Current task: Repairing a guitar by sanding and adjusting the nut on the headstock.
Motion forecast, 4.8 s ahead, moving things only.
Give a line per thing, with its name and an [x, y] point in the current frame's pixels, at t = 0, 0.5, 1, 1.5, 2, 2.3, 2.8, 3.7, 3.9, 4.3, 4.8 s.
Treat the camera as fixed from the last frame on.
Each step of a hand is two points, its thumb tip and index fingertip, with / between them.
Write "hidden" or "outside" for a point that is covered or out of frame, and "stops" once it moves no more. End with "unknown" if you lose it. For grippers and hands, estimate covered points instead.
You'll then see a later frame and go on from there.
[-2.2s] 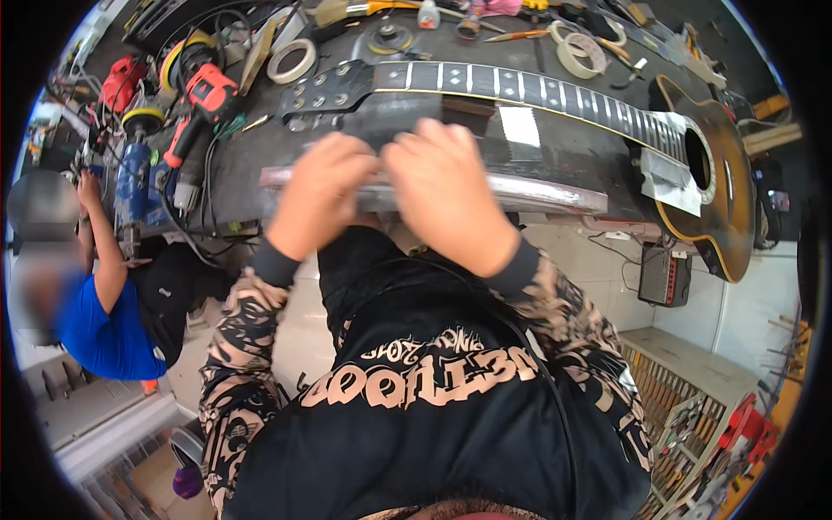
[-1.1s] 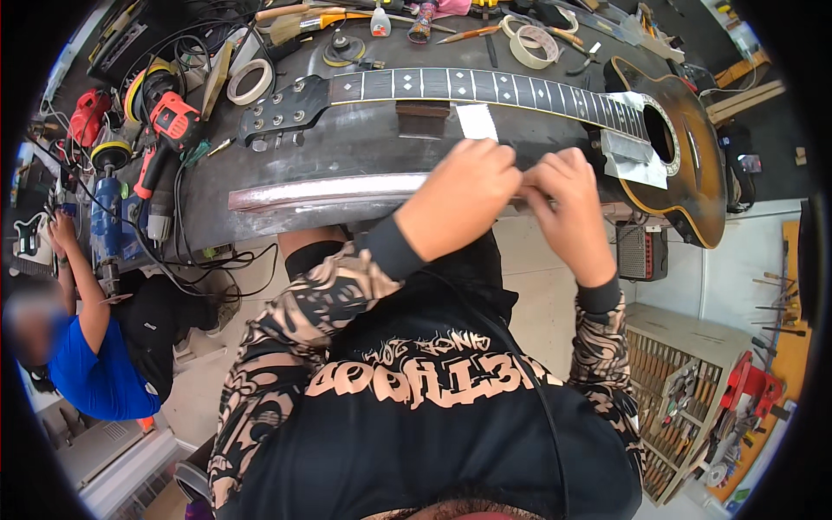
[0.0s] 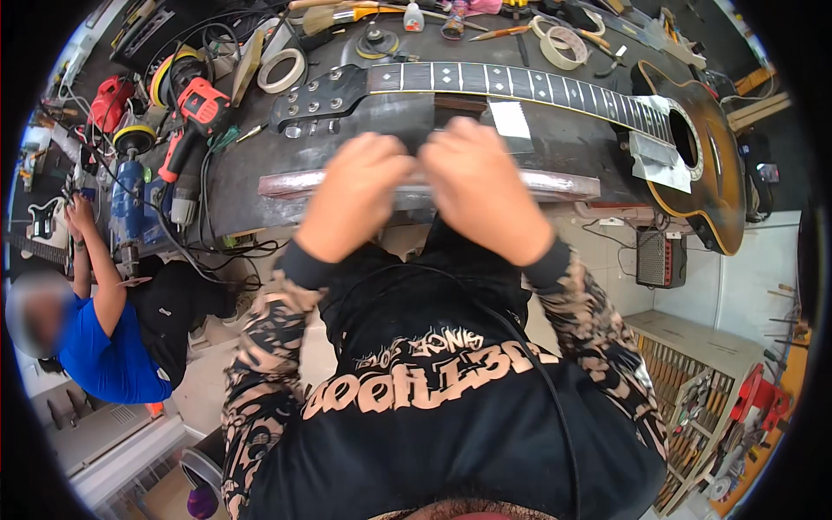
small white guitar nut: hidden hidden [316, 178] [320, 178] [373, 194] [387, 186] [379, 209] [386, 213] [392, 213] [403, 217] [405, 229]
left hand: [391, 181]/[406, 170] [473, 176]/[487, 171] [311, 184]/[313, 174] [314, 193]/[312, 181] [368, 206]/[368, 190] [374, 216]/[368, 184] [373, 231]/[366, 196] [373, 233]/[368, 198] [381, 231]/[381, 204] [397, 228]/[393, 215] [406, 247]/[394, 220]
right hand: [436, 178]/[437, 174] [513, 177]/[519, 176] [332, 178]/[334, 173] [330, 186]/[342, 174] [384, 189]/[395, 183] [381, 199]/[393, 192] [388, 185]/[388, 195] [394, 222]/[391, 222] [405, 213]/[403, 213] [407, 220]/[410, 219] [409, 226]/[410, 228]

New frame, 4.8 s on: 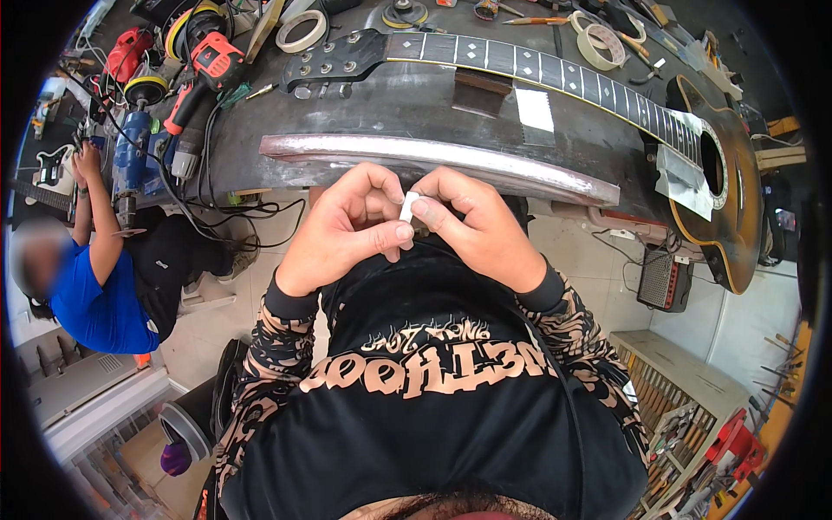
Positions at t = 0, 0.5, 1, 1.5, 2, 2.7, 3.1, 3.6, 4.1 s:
small white guitar nut: [408, 208] [413, 211] [427, 214] [437, 211] [438, 216] [419, 216] [420, 219] [421, 219] [421, 208]
left hand: [407, 227]/[398, 197] [412, 233]/[413, 195] [420, 239]/[426, 196] [413, 241]/[424, 199] [417, 248]/[427, 201] [427, 241]/[421, 172] [428, 241]/[427, 178] [424, 234]/[424, 178] [419, 220]/[420, 196]
right hand: [413, 206]/[414, 208] [417, 219]/[417, 223] [419, 224]/[420, 222] [412, 217]/[419, 218] [412, 221]/[418, 222] [422, 214]/[415, 214] [425, 220]/[419, 217] [423, 222]/[423, 211] [432, 211]/[438, 197]

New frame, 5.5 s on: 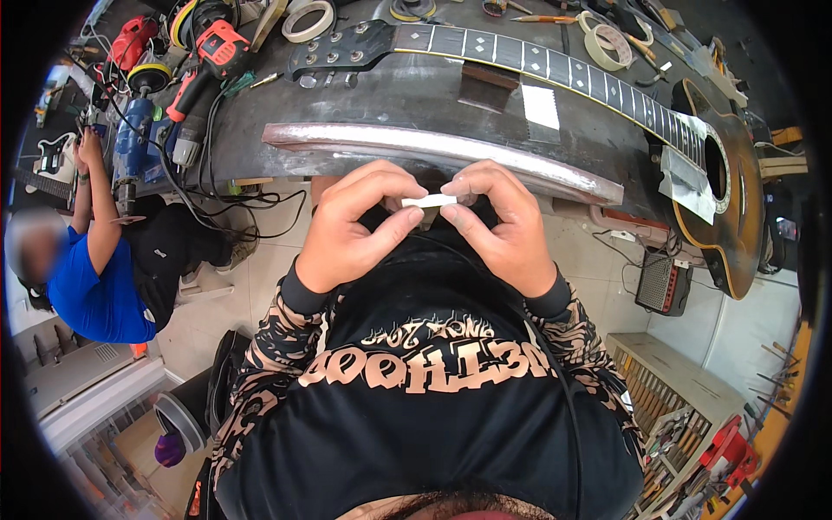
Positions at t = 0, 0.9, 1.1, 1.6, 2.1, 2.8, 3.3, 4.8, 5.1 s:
small white guitar nut: [429, 201] [573, 179] [555, 172] [423, 144] [590, 194] [520, 198] [511, 194] [526, 188] [508, 159]
left hand: [413, 211]/[418, 194] [540, 176]/[552, 170] [521, 169]/[534, 165] [399, 144]/[409, 136] [578, 195]/[577, 194] [502, 180]/[521, 191] [490, 209]/[496, 178] [499, 193]/[512, 180] [490, 163]/[506, 158]
right hand: [447, 210]/[449, 192] [573, 183]/[581, 178] [560, 179]/[567, 176] [451, 156]/[454, 148] [575, 209]/[598, 168] [531, 198]/[537, 170] [528, 212]/[535, 184] [540, 197]/[552, 186] [569, 181]/[573, 164]

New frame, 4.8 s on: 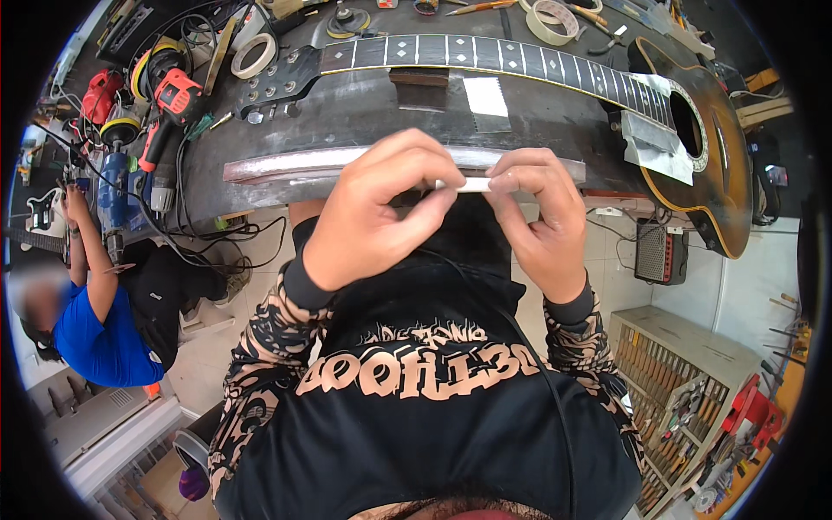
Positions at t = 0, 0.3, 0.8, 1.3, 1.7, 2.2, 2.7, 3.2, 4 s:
small white guitar nut: [471, 185] [453, 158] [470, 158] [482, 163] [303, 168] [457, 155] [294, 163] [306, 162] hidden
left hand: [444, 194]/[453, 180] [437, 166]/[450, 158] [449, 166]/[455, 153] [444, 172]/[455, 166] [291, 172]/[292, 166] [424, 162]/[438, 155] [282, 175]/[277, 166] [287, 181]/[289, 168] [511, 176]/[512, 173]
right hand: [491, 190]/[497, 178] [522, 168]/[522, 150] [493, 166]/[496, 157] [496, 164]/[501, 160] [323, 172]/[325, 165] [476, 156]/[479, 153] [311, 164]/[308, 154] [330, 168]/[327, 161] [548, 175]/[546, 165]

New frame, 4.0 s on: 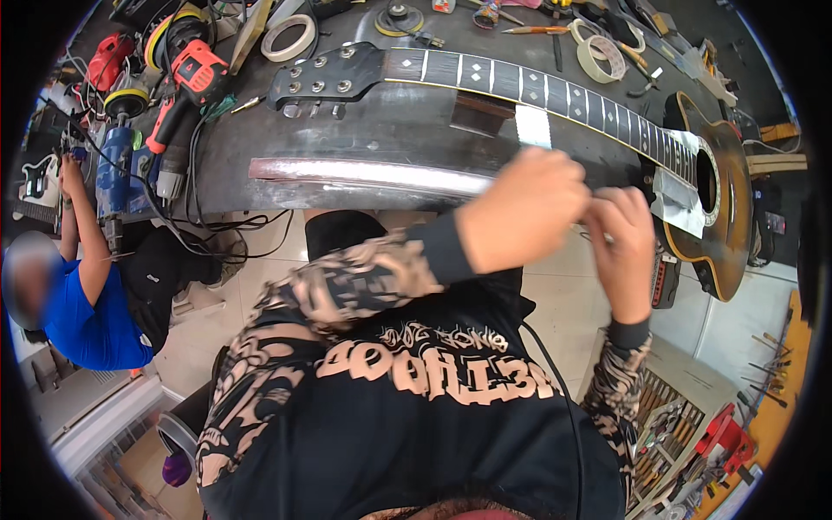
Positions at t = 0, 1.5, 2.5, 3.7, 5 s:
small white guitar nut: hidden [271, 185] [353, 259] [407, 211] [391, 64]
left hand: [553, 214]/[555, 211] [254, 197]/[253, 188] [358, 277]/[335, 239] [400, 251]/[393, 181] [374, 89]/[380, 44]
right hand: [586, 217]/[587, 209] [294, 163]/[293, 150] [367, 248]/[323, 246] [406, 220]/[393, 225] [457, 246]/[455, 254]

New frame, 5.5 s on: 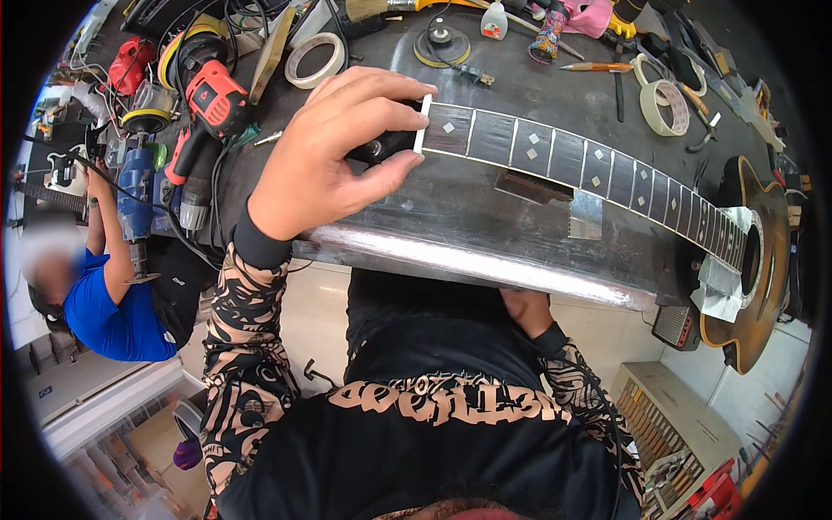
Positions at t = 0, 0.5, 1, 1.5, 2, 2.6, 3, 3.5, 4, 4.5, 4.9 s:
long sanding beam: [474, 261] [474, 261] [474, 261] [474, 261] [502, 280] [613, 310] [628, 274] [617, 306] hidden hidden hidden
left hand: [401, 157]/[413, 125] [400, 152]/[415, 126] [399, 152]/[412, 125] [325, 148]/[334, 96] [432, 269]/[443, 250] [572, 357]/[604, 355] [552, 327]/[581, 312] [546, 328]/[570, 314] [538, 318]/[558, 299] [536, 310]/[556, 290] unknown
right hand: [498, 284]/[498, 269] [497, 286]/[500, 272] [497, 281]/[499, 269] [506, 278]/[502, 274] [521, 312]/[518, 283] [625, 318]/[617, 306] [633, 271]/[627, 262] [597, 296]/[612, 290] [579, 233]/[600, 226] [589, 230]/[598, 222] [598, 229]/[606, 223]

